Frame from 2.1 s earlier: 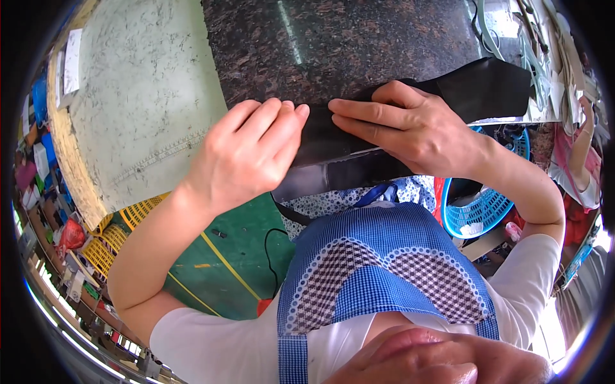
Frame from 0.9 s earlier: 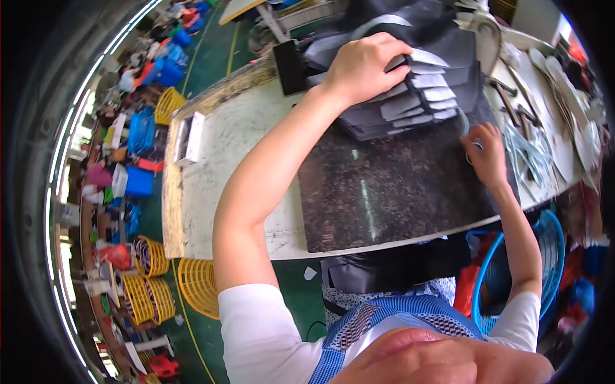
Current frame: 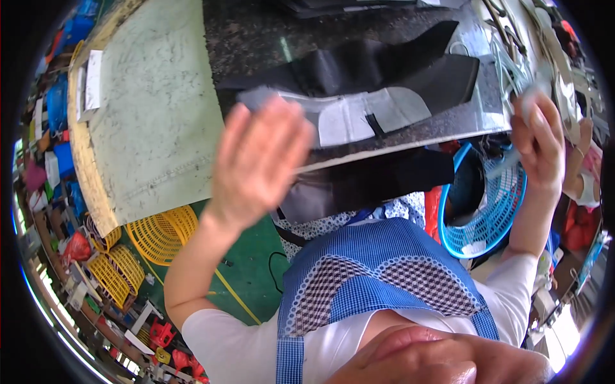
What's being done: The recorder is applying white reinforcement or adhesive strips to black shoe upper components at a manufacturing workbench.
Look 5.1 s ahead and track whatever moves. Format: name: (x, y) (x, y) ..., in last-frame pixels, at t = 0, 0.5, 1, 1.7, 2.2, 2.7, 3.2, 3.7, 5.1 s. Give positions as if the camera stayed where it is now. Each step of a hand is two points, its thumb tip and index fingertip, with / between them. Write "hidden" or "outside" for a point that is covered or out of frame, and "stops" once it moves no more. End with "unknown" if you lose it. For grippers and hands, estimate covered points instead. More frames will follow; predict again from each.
black shoe upper: (356, 91) (348, 123) (352, 120) (356, 118) (356, 103) (398, 97) (387, 112) (347, 126) (334, 139)
white reinforcement strip: (533, 91) (332, 143) (343, 136) (356, 118) (346, 108) (397, 87) (283, 107) (281, 134) hidden
left hand: (300, 155)/(310, 141) (321, 197)/(320, 172) (319, 187)/(327, 162) (370, 153)/(371, 125) (371, 149)/(375, 117) (412, 103)/(399, 63) (386, 126)/(379, 127) (389, 143)/(386, 136) (264, 146)/(278, 128)
right hand: (532, 101)/(512, 99) (342, 141)/(350, 143) (347, 134)/(358, 127) (406, 90)/(416, 81) (421, 89)/(426, 88) (417, 117)/(420, 84) (448, 54)/(423, 80) (433, 111)/(423, 83) (360, 151)/(322, 128)

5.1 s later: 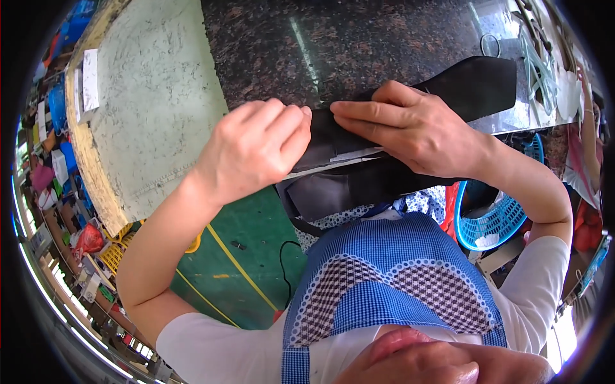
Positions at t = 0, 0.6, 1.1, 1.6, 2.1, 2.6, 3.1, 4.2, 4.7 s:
black shoe upper: (360, 130) (372, 128) (386, 115) (378, 141) (408, 114) (405, 124) (394, 172) (399, 183) (399, 183)
black shoe upper: hidden hidden hidden hidden hidden hidden hidden outside (385, 96)
white reinforcement strip: hidden hidden hidden hidden hidden hidden hidden (559, 113) (553, 137)
left hand: (283, 135)/(299, 115) (303, 178)/(333, 128) (339, 175)/(379, 126) (300, 185)/(291, 126) (369, 142)/(387, 117) (372, 140)/(383, 129) (352, 204)/(365, 186) (396, 5)/outside (322, 158)/(335, 142)
right hand: (387, 144)/(348, 118) (419, 151)/(399, 136) (421, 130)/(403, 114) (401, 173)/(397, 158) (415, 143)/(410, 126) (443, 142)/(439, 133) (443, 172)/(443, 166) (572, 111)/(562, 98) (564, 147)/(541, 146)

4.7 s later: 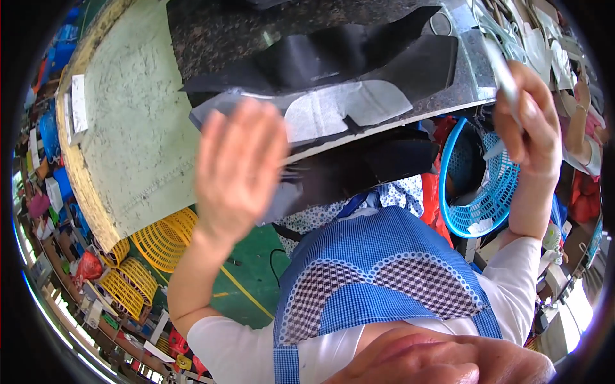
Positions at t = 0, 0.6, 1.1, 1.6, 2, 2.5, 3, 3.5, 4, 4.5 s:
black shoe upper: (327, 88) (335, 112) (339, 107) (332, 97) (328, 92) (336, 83) (339, 101) (321, 108) (317, 114) (311, 132)
white reinforcement strip: (505, 82) (307, 129) (334, 107) (329, 99) (309, 98) (337, 82) (238, 134) hidden hidden hidden
left hand: (276, 157)/(284, 140) (309, 184)/(305, 159) (323, 180)/(309, 131) (339, 134)/(342, 104) (364, 133)/(364, 81) (325, 58)/(308, 19) (369, 126)/(363, 117) (342, 113)/(338, 117) (254, 133)/(263, 113) (235, 152)/(254, 126)
right hand: (519, 87)/(495, 96) (317, 126)/(328, 128) (358, 91)/(369, 87) (381, 64)/(389, 49) (392, 60)/(398, 53) (398, 88)/(386, 58) (407, 51)/(404, 45) (391, 113)/(375, 87) (360, 127)/(346, 95) (335, 137)/(289, 125)

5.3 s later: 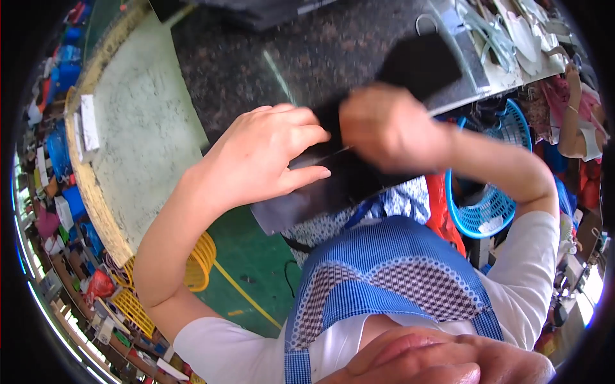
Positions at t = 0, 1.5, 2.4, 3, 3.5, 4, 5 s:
black shoe upper: (336, 125) (399, 161) stops
black shoe upper: hidden (332, 96) (321, 124) (331, 110) (321, 104) (332, 101) (364, 103)
white reinforcement strip: hidden hidden (299, 143) (338, 107) (325, 103) (309, 114) (244, 132)
left hand: (317, 164)/(323, 125) (332, 145)/(347, 131) (315, 195)/(306, 166) (331, 174)/(325, 128) (332, 146)/(337, 115) (374, 137)/(365, 85) (346, 117)/(344, 118)

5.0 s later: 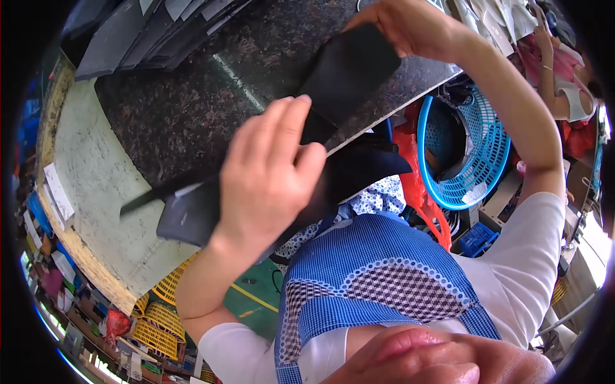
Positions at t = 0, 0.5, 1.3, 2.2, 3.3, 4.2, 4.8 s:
black shoe upper: (307, 120) (271, 144) (267, 155) (262, 177) (283, 227) (329, 192) (329, 192)
left hand: (290, 142)/(286, 146) (299, 150)/(300, 157) (217, 181)/(214, 168) (209, 231)/(205, 200) unknown
right hand: (342, 18)/(339, 42) (371, 101)/(344, 90) (317, 160)/(294, 133) (305, 178)/(276, 173) (332, 216)/(316, 198) outside outside

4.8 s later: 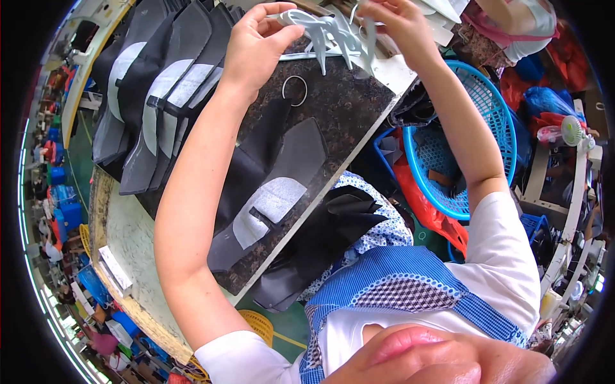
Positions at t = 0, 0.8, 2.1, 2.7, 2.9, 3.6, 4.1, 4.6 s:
white reinforcement strip: hidden (274, 1) (294, 14) (167, 111) (181, 92) (179, 133) (348, 60) (374, 86)
bunch of white strips: (332, 34) (316, 23) (322, 32) (349, 32) (352, 35) (347, 38) (320, 64) (320, 64)
left hand: (303, 26)/(297, 11) outside/(254, 0) (305, 26)/outside (154, 48)/(138, 37) (149, 62)/(134, 42) (162, 137)/(146, 104) (282, 222)/(262, 201) (276, 217)/(271, 201)
right hand: (363, 3)/(364, 3) outside/(321, 1) outside/(351, 3) (370, 13)/(376, 1) (370, 4)/outside (348, 14)/(339, 17) (347, 42)/(342, 80) (374, 48)/(350, 67)

